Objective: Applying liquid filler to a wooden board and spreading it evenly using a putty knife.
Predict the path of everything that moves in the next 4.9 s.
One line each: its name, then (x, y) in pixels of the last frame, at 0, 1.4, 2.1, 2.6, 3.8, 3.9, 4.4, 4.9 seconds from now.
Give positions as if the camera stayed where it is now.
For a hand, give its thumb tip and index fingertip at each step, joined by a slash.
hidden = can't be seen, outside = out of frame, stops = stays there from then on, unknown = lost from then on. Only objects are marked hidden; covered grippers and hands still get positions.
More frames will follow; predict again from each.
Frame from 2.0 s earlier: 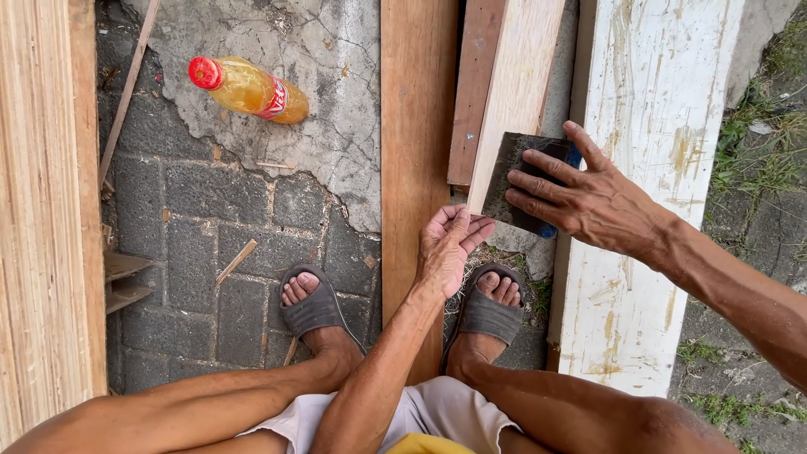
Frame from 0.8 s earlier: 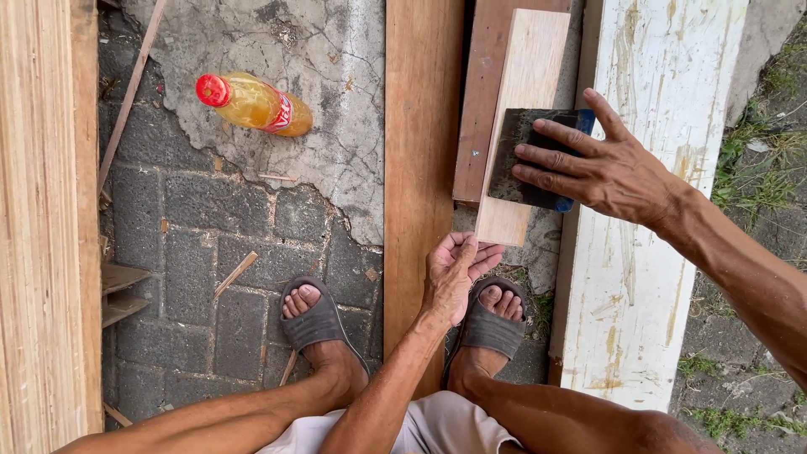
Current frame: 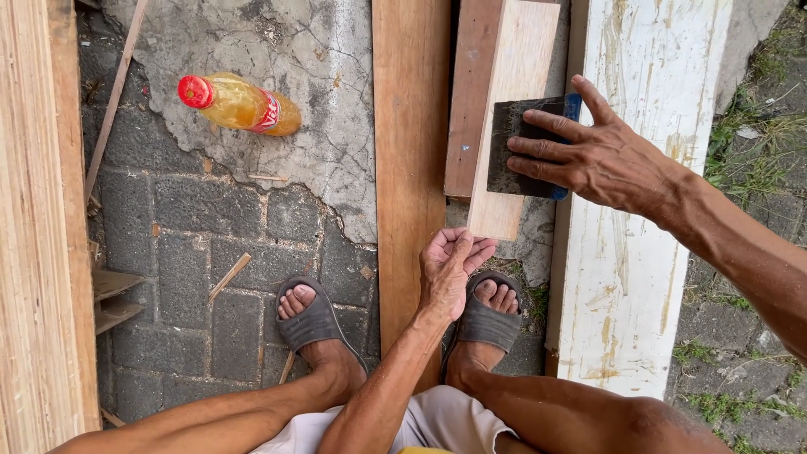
small pale wooden board: (513, 113) (492, 115) stops
putty knife with blue grip: (533, 148) (701, 81) (519, 2) outside (526, 89) (524, 52) (512, 20) (497, 16)
left hand: (468, 235)/(469, 232) (449, 234)/(450, 229) stops
right hand: (550, 170)/(510, 157) (703, 103)/(702, 102) (554, 1)/(560, 2) outside (554, 109)/(544, 87) (551, 64)/(541, 43) (544, 23)/(552, 52) (525, 4)/outside

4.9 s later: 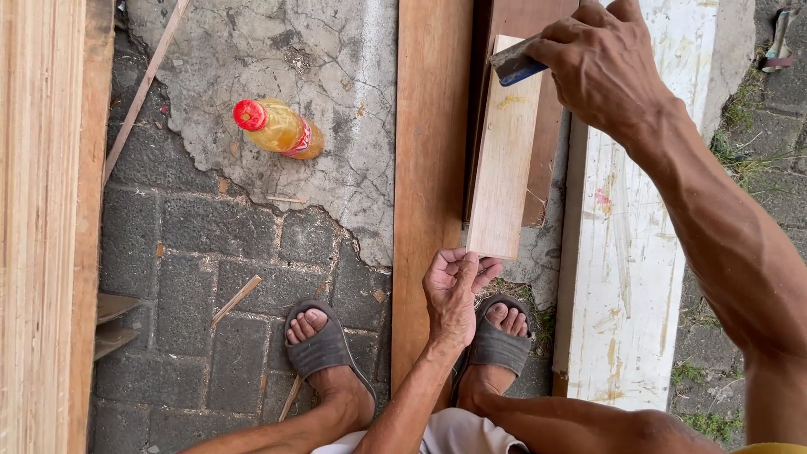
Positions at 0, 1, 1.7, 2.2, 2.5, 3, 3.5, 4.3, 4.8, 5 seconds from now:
putty knife with blue grip: (520, 61) (553, 89) (544, 51) (521, 109) (501, 163) (521, 156) (518, 225) (521, 141) (490, 198) (483, 222)
left hand: (472, 255)/(470, 257) (466, 251)/(464, 254) (464, 244)/(464, 246) (466, 244)/(468, 241) (464, 242)/(465, 240) (464, 241)/(465, 239) (460, 238)/(463, 238) (462, 236)/(464, 234) (459, 234)/(460, 232) (462, 234)/(460, 228)
right hand: (545, 52)/(535, 48) (586, 82)/(568, 71) (583, 53)/(558, 49) (534, 114)/(560, 134) (524, 173)/(535, 185) (544, 171)/(524, 142) (542, 240)/(521, 210) (549, 152)/(529, 133) (514, 204)/(498, 193) (512, 227)/(503, 229)

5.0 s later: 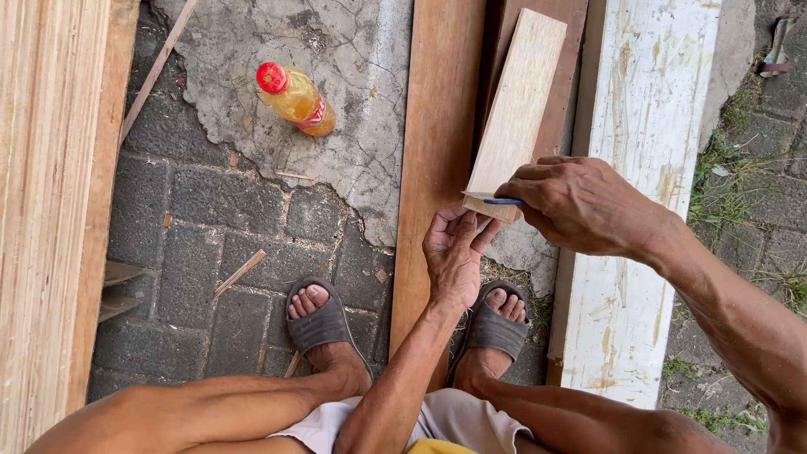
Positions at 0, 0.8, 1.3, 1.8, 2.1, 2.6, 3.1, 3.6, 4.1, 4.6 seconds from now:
small pale wooden board: (517, 115) (522, 84) (518, 86) (515, 83) (517, 85) (516, 88) stops
putty knife with blue grip: (496, 199) (512, 199) (518, 179) (524, 185) (540, 175) (545, 215) (546, 139) (543, 213) (553, 182) (549, 178)
left hand: (472, 214)/(470, 208) (455, 205)/(467, 198) (455, 184)/(456, 179) (460, 174)/(458, 174) (461, 173)/(461, 176) (455, 178)/(455, 182) (460, 180)/(461, 188) stops
right hand: (524, 204)/(514, 207) (543, 205)/(517, 186) (540, 190)/(525, 172) (548, 204)/(524, 189) (564, 196)/(539, 177) (570, 223)/(545, 206) (557, 155)/(541, 127) (555, 221)/(563, 225) (561, 182)/(562, 186) (555, 175)/(555, 174)

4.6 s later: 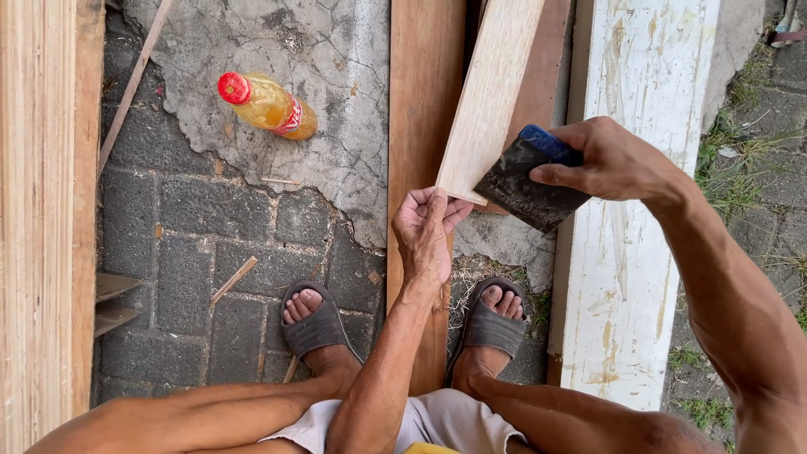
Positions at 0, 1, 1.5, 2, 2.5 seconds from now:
putty knife with blue grip: (533, 179) (523, 21) (604, 19) (532, 66) (515, 44)
left hand: (441, 191)/(443, 195) (445, 200)/(446, 205) (442, 204)/(446, 208) (452, 207)/(453, 212) (453, 210)/(455, 214)
right hand: (539, 176)/(541, 174) (527, 38)/(526, 35) (612, 19)/(611, 52) (538, 84)/(534, 57) (529, 62)/(519, 51)

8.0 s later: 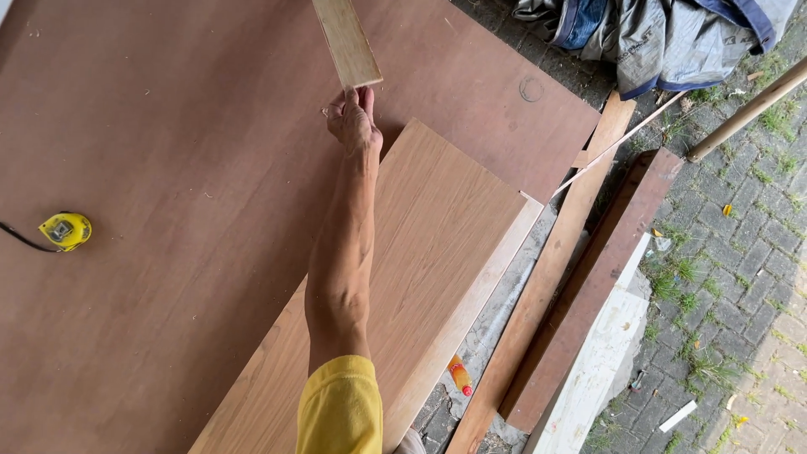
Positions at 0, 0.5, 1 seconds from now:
small pale wooden board: (340, 25) (400, 26) hidden
left hand: (348, 89)/(348, 90) (473, 123)/(470, 116) (437, 421)/(431, 447)

